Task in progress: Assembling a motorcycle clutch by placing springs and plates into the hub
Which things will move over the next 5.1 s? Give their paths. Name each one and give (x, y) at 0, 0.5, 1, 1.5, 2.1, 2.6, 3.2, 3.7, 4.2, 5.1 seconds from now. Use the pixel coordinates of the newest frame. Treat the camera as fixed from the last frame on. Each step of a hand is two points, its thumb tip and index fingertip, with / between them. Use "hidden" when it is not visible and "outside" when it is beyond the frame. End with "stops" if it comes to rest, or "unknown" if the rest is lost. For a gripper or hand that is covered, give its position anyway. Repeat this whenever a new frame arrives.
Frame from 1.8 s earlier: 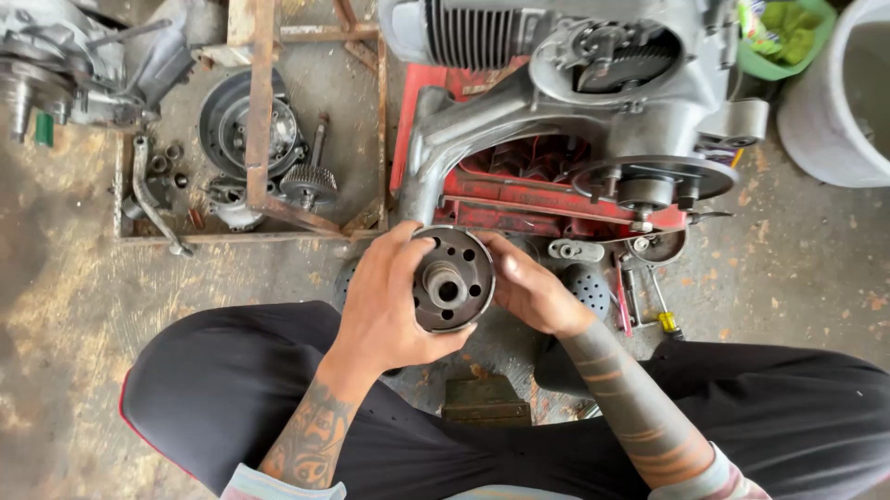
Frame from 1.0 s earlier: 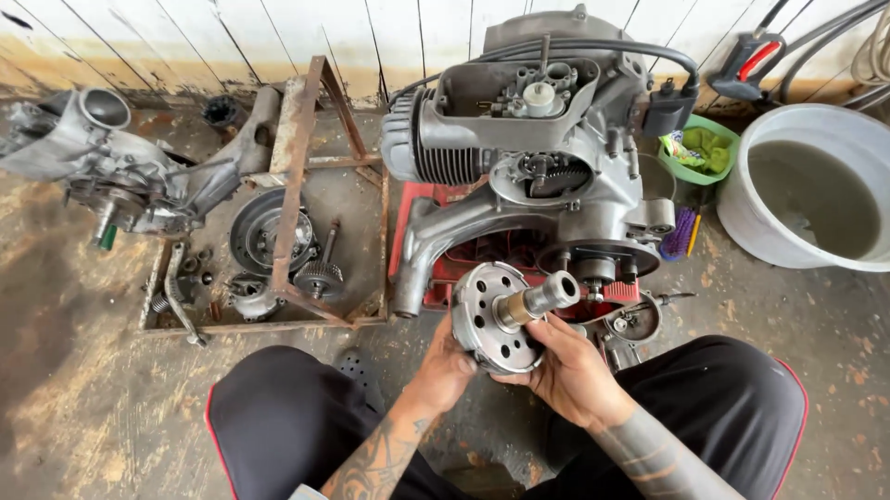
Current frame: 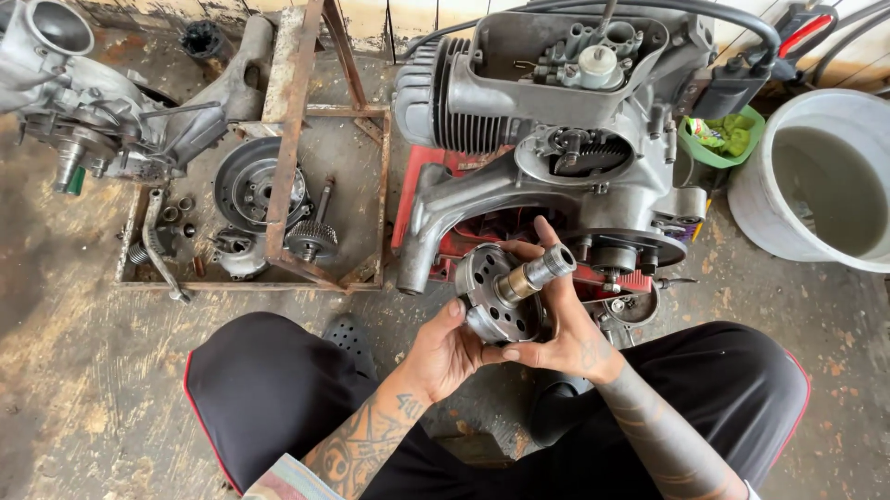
round metal clutch basket: (496, 296) (503, 296) (506, 308) (482, 295) (480, 309) (450, 282) (483, 299) (465, 289) (451, 284) (439, 274)
perforated clutch plate with brass hub: (503, 293) (511, 292) (513, 306) (496, 317) (496, 337) (466, 304) hidden hidden (472, 305) (461, 295)
short steel sleeve nut: (552, 264) (558, 262) (573, 296) (525, 362) (505, 348) (490, 338) (493, 331) (496, 325) (490, 326) (488, 324)
steel clutch compressor bolt: hidden hidden hidden (457, 261) (462, 265) (421, 239) (451, 264) (433, 252) (418, 247) (410, 240)
left hand: (453, 300)/(496, 296) (466, 306)/(492, 293) (461, 305)/(498, 290) (494, 320)/(484, 265) (496, 333)/(486, 271) (471, 297)/(456, 244) (486, 304)/(496, 275) (479, 299)/(474, 265) (464, 306)/(453, 259) (454, 291)/(439, 252)
right hand: (499, 363)/(541, 222) (511, 356)/(543, 220) (491, 375)/(561, 231) (485, 388)/(525, 261) (490, 363)/(525, 285) (535, 324)/(491, 356) (490, 331)/(527, 344) (475, 342)/(494, 350) (487, 332)/(478, 348) (506, 315)/(476, 342)

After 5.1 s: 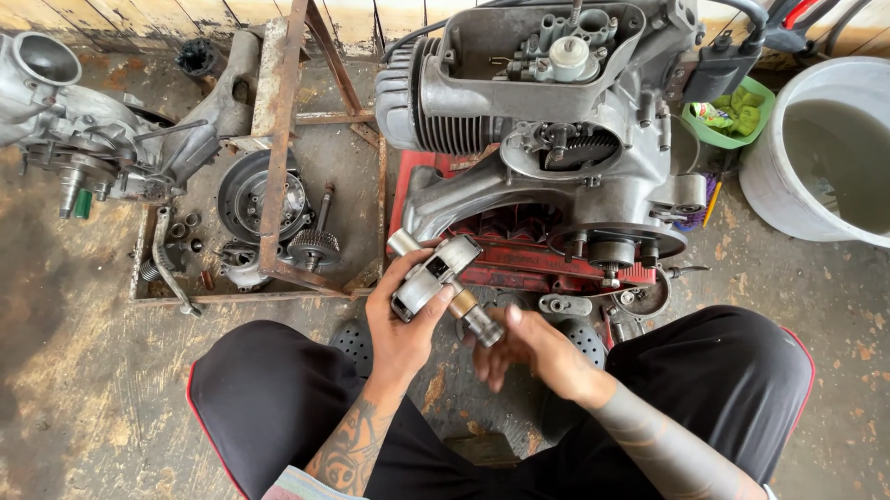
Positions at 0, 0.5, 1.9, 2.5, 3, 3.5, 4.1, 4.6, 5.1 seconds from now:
round metal clutch basket: (435, 278) (438, 279) (328, 334) (349, 346) (405, 335) (455, 330) (488, 325) (488, 307) (484, 298)
perforated clutch plate with brass hub: (458, 299) (461, 301) (330, 335) (350, 347) (406, 336) (456, 331) (490, 327) (490, 308) (486, 297)
short steel sleeve nut: (485, 328) (490, 337) (534, 350) (481, 325) (446, 308) stops
steel clutch compressor bolt: (405, 244) (409, 243) (334, 344) (356, 352) (407, 343) (461, 336) (497, 329) (499, 312) (495, 302)
left hand: (450, 295)/(435, 256) (451, 296)/(437, 254) (320, 322)/(325, 320) (337, 339)/(344, 336) (396, 321)/(407, 325) (441, 315)/(467, 316) (472, 312)/(498, 315) (470, 295)/(497, 298) (451, 275)/(490, 281)
right hand: (503, 318)/(475, 345) (476, 360)/(491, 344) (525, 358)/(537, 353) (480, 311)/(466, 306) (464, 377)/(461, 293) (464, 395)/(465, 284) (485, 378)/(504, 268) (482, 353)/(503, 246) (480, 344)/(500, 236)

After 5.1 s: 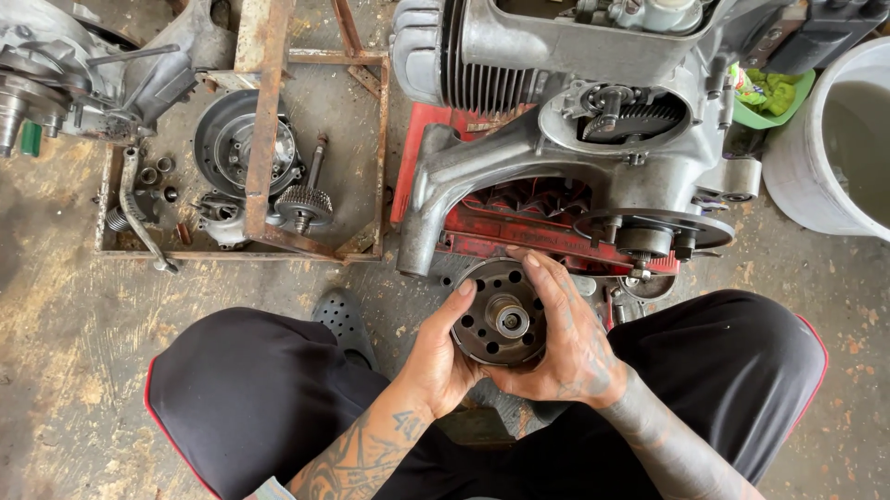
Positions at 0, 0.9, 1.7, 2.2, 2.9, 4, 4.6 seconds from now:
round metal clutch basket: (499, 314) (516, 329) (586, 323) (571, 311) (532, 411) (420, 417) (442, 389)
perforated clutch plate with brass hub: (502, 314) (519, 329) (588, 323) (574, 311) (533, 411) (413, 428) (441, 398)
steel clutch compressor bolt: (512, 321) (436, 321) hidden hidden (403, 295) stops
left hand: (463, 286)/(505, 287) (436, 314)/(443, 287) (431, 277)/(426, 251) (401, 275)/(402, 269) (461, 365)/(532, 375) (359, 386)/(422, 375) (390, 354)/(444, 350)
right hand: (493, 361)/(525, 258) (508, 388)/(545, 264) (578, 380)/(627, 277) (564, 364)/(606, 264) (531, 477)/(570, 358) (425, 472)/(420, 424) (449, 432)/(448, 396)

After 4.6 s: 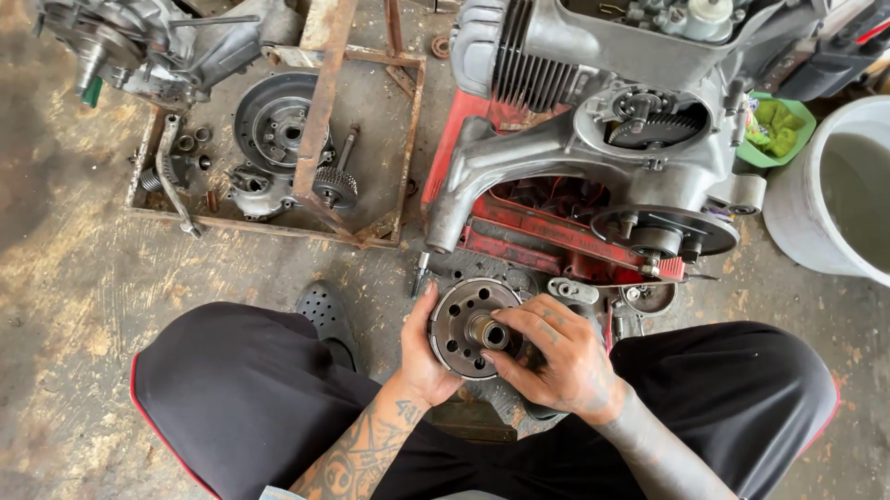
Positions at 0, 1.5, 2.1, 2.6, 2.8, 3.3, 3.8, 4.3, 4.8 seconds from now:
round metal clutch basket: (476, 328) (477, 318) (473, 320) (480, 320) (482, 321) (468, 324) (460, 310) (419, 309) (348, 248)
perforated clutch plate with brass hub: (480, 328) (476, 315) (472, 317) (478, 315) (479, 316) (483, 321) (583, 272) (556, 291) (533, 314)
bunch of clutch coil springs: hidden hidden hidden hidden hidden (449, 322) (458, 309) (419, 309) (351, 247)
left hand: (429, 289)/(482, 292) (429, 276)/(477, 277) (422, 280)/(473, 280) (432, 283)/(482, 282) (433, 284)/(483, 283) (426, 290)/(482, 286) (400, 272)/(473, 256) (364, 277)/(437, 261) (277, 207)/(372, 188)
right hand: (491, 352)/(497, 314) (489, 334)/(492, 305) (477, 337)/(483, 299) (482, 334)/(490, 306) (482, 336)/(491, 307) (506, 345)/(512, 306) (616, 294)/(595, 266) (580, 285)/(559, 281) (550, 307)/(538, 316)

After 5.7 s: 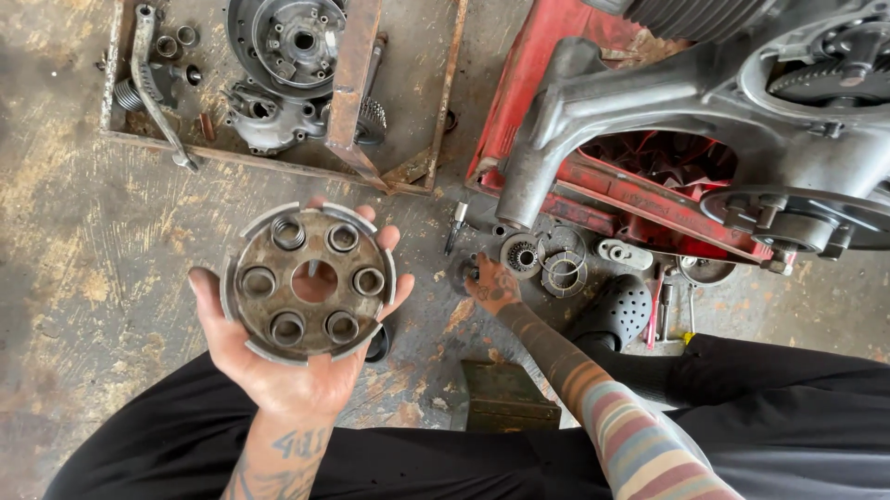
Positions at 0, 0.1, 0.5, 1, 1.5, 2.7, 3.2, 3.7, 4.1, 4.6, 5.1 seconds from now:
round metal clutch basket: (309, 282) (302, 281) (303, 280) (316, 274) (400, 303) (408, 340) (441, 337) (434, 334) (426, 314) stops
perforated clutch plate with brass hub: (470, 272) (469, 264) (466, 244) (486, 265) stops
bunch of clutch coil springs: (313, 282) (306, 279) (307, 279) (320, 274) (397, 304) (408, 346) (438, 340) (433, 347) (430, 332) (430, 331) (537, 273)
left hand: (195, 271)/(316, 198) (187, 273)/(309, 198) (188, 271)/(306, 199) (207, 263)/(323, 196) (313, 266)/(414, 231) (328, 307)/(423, 279) (379, 293)/(446, 285) (366, 280)/(454, 269) (358, 265)/(444, 245) (366, 271)/(442, 259) (362, 258)/(444, 251)
right hand: (472, 276)/(479, 263) (474, 273)/(481, 258) (478, 264)/(486, 250) (488, 258)/(492, 250) (527, 288)/(522, 274) (550, 285)/(523, 256) (462, 308)/(418, 298) (554, 270)/(535, 249) (530, 295)/(522, 286) (464, 331)/(458, 304) (557, 244)/(539, 247)

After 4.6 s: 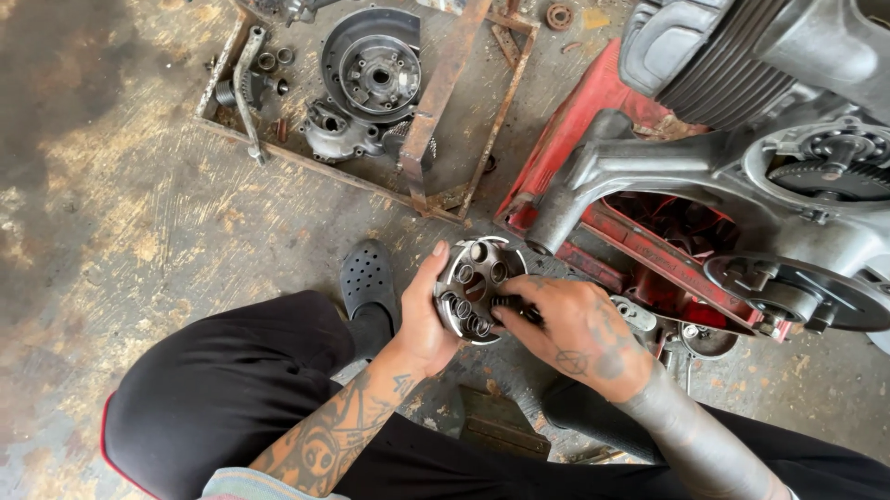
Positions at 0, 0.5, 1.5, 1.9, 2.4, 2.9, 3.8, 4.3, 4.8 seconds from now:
round metal clutch basket: (480, 289) (476, 287) (481, 289) (484, 289) (482, 288) (486, 297) (482, 294) (486, 299) (453, 255)
bunch of clutch coil springs: (476, 308) (570, 291) (549, 308) (599, 309) (575, 324) (571, 316) (564, 297) (537, 286) (534, 350)
left hand: (439, 241)/(498, 251) (440, 229)/(502, 244) (448, 237)/(502, 253) (446, 233)/(512, 246) (445, 231)/(509, 242) (445, 237)/(508, 271) (455, 240)/(508, 256) (457, 246)/(506, 258) (409, 206)/(474, 201)
right hand: (506, 314)/(505, 290) (593, 268)/(575, 269) (513, 308)/(504, 303) (608, 296)/(590, 295) (590, 300)/(566, 301) (497, 303)/(489, 281) (527, 289)/(523, 276) (510, 292)/(509, 261) (526, 327)/(524, 334)

